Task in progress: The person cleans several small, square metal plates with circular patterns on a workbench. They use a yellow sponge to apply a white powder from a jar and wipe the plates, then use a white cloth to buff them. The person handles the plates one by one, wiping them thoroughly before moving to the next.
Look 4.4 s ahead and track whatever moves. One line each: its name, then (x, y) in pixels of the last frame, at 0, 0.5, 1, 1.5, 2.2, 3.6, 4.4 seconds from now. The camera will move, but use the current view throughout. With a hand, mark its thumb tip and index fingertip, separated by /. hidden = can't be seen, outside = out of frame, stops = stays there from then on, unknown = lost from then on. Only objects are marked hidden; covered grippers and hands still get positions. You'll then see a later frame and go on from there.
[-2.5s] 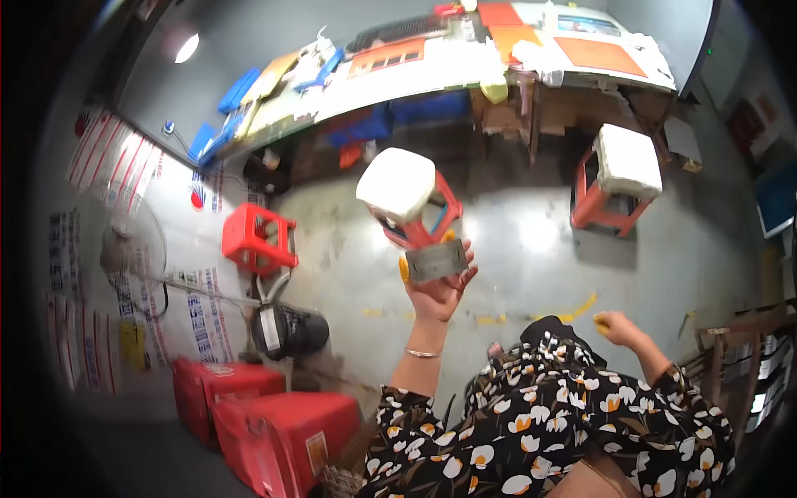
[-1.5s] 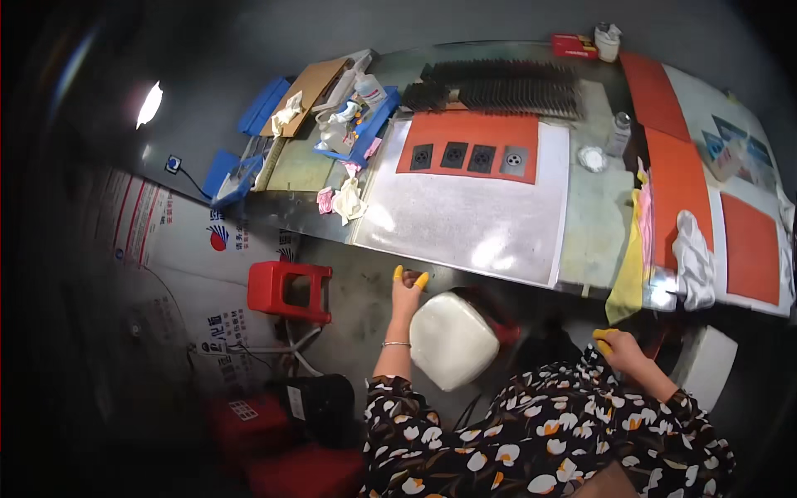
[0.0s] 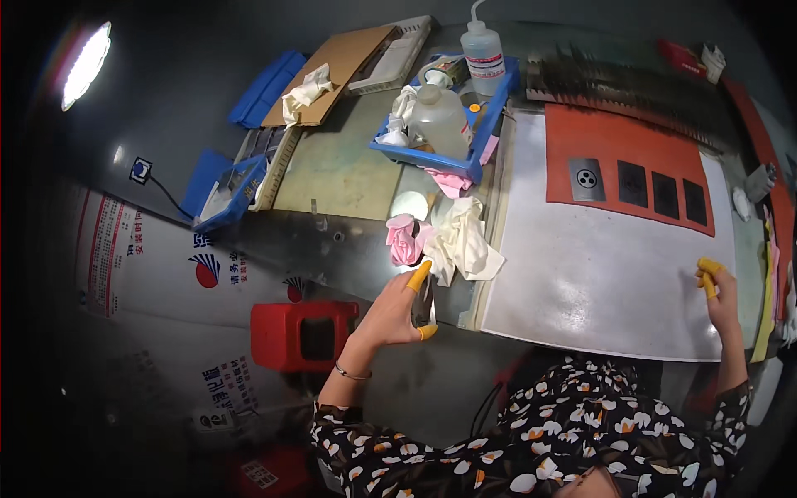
rectangular metal plate: (425, 300) (409, 249) (406, 257) stops
pink cloth pad: (403, 238) (403, 238) (379, 181) (672, 311) (665, 311) hidden (714, 249)
left hand: (425, 323)/(420, 261) (404, 270)/(393, 225) (382, 193)/(371, 173) (652, 311)/(690, 263) (639, 305)/(641, 304) (684, 325)/(678, 314) (524, 184)/(512, 172)
right hand: (708, 283)/(701, 265) (661, 292)/(655, 279) (667, 303)/(664, 290) (685, 310)/(671, 313) (663, 344)/(661, 311) (665, 334)/(668, 333) (716, 209)/(712, 212)

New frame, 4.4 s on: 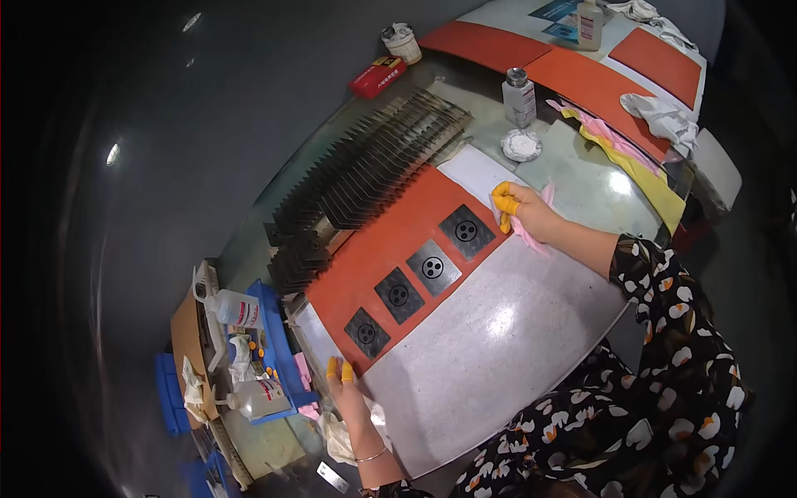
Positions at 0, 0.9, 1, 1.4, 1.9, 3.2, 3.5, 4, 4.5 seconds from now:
pink cloth pad: (528, 232) (592, 65) (575, 57) hidden hidden hidden hidden hidden hidden
translucent squeeze bottle: (259, 398) (259, 398) (259, 398) (259, 398) (254, 400) (406, 199) (415, 194) (366, 224) (249, 383)
orange rubber mat: (401, 264) (397, 283) stops
left hand: (345, 365)/(335, 358) (449, 309)/(421, 277) (460, 305)/(434, 271) (329, 384)/(293, 384) (264, 392)/(244, 400) (419, 216)/(396, 194) (428, 211)/(404, 184) (388, 229)/(347, 209) (237, 378)/(218, 381)
right hand: (495, 200)/(495, 206) (532, 70)/(532, 65) (521, 73)/(519, 66) (508, 82)/(509, 76) (527, 73)/(525, 66) (530, 179)/(530, 172) (514, 164)/(515, 157) (510, 162)/(509, 153) (523, 146)/(521, 141)

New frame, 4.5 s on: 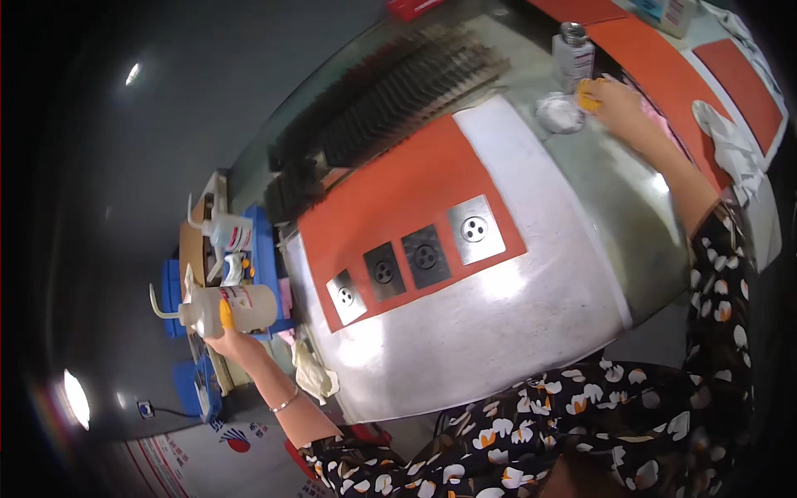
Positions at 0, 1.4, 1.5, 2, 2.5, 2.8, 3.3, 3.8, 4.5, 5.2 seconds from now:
pink cloth pad: hidden (571, 235) (569, 239) (589, 239) (593, 236) (585, 222) (583, 195) (600, 185) (586, 190) (618, 223)
orange rubber mat: (405, 222) (447, 226) (445, 224) (442, 223) (440, 222) (441, 222) (445, 222) (444, 225) (449, 223) (442, 231)
metal plate with circular pattern: (474, 229) (474, 229) (474, 229) (529, 229) (526, 230) (523, 228) (527, 238) stops
left hand: (221, 302)/(203, 302) (343, 326)/(328, 316) (342, 325)/(328, 315) (353, 322)/(340, 310) (353, 322)/(339, 310) (355, 324)/(341, 313) (354, 326)/(340, 317) (352, 327)/(340, 317) (353, 325)/(342, 315) (358, 324)/(343, 314)
right hand: (586, 102)/(585, 95) (570, 248)/(568, 237) (567, 251)/(571, 237) (536, 264)/(534, 259) (537, 266)/(535, 260) (538, 247)/(530, 242) (517, 225)/(517, 218) (529, 213)/(526, 207) (525, 223)/(525, 218) (546, 261)/(545, 259)

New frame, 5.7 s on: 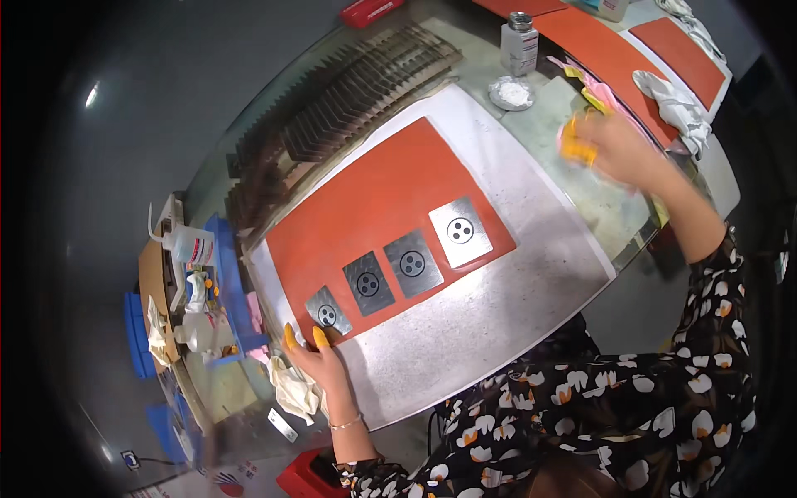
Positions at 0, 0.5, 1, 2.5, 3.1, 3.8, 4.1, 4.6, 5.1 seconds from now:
pink cloth pad: (567, 143) (574, 63) (574, 10) (514, 221) (495, 232) (468, 229) (452, 210) (459, 199) (464, 208)
left hand: (316, 333)/(291, 326) (454, 300)/(426, 268) (456, 295)/(421, 256) (303, 333)/(284, 319) (304, 338)/(295, 321) (305, 343)/(294, 323) stops
right hand: (568, 151)/(569, 145) (533, 22)/(531, 15) (533, 19)/(523, 12) (449, 261)/(453, 254) (442, 274)/(437, 271) (420, 266)/(416, 261) (411, 247)/(404, 244) (404, 239)/(404, 237) (418, 250)/(411, 250)

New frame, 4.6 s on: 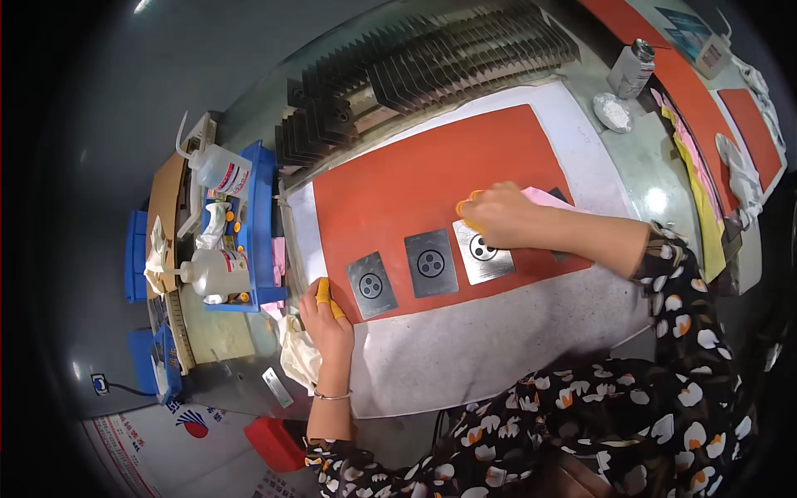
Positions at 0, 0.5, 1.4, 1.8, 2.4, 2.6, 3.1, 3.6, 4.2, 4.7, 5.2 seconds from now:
pink cloth pad: (542, 199) (547, 210) (542, 233) (507, 220) (510, 254) (579, 205) (647, 133) (685, 86) (631, 152) (545, 238) (507, 260)
metal plate with circular pattern: (560, 212) (560, 212) (560, 212) (560, 212) (560, 212) (560, 212) (560, 212) (555, 227) (547, 222) stops
left hand: (330, 311)/(325, 288) (332, 310)/(328, 285) (332, 311)/(325, 288) (432, 300)/(408, 232) (384, 327)/(345, 271) (393, 323)/(350, 274) (524, 277)/(497, 211) (539, 267)/(528, 201) (419, 309)/(386, 257) (392, 312)/(361, 259) (381, 314)/(344, 261)
right hand: (474, 224)/(474, 221) (487, 239)/(480, 237) (475, 262)/(476, 257) (510, 218)/(520, 214) (515, 266)/(526, 255) (580, 212)/(590, 206) (647, 47)/(644, 42) (644, 77)/(641, 66) (633, 112)/(633, 107) (458, 278)/(467, 266) (442, 288)/(440, 284)

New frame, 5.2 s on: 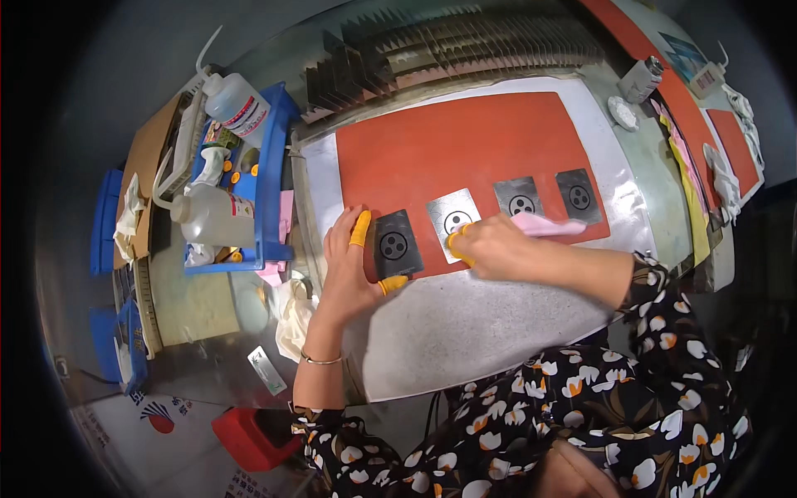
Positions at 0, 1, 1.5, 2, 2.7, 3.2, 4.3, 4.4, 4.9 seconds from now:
pink cloth pad: (539, 225) (541, 207) (537, 192) (526, 196) (517, 170) (474, 186) (537, 189) (515, 193) (535, 213)
right hand: (472, 252)/(470, 247) (471, 240)/(469, 236) (470, 223)/(461, 218) (466, 231)/(468, 228) (461, 208)/(456, 204) (484, 190)/(482, 187) (472, 225)/(473, 221) (460, 237)/(461, 235) (472, 257)/(470, 252)

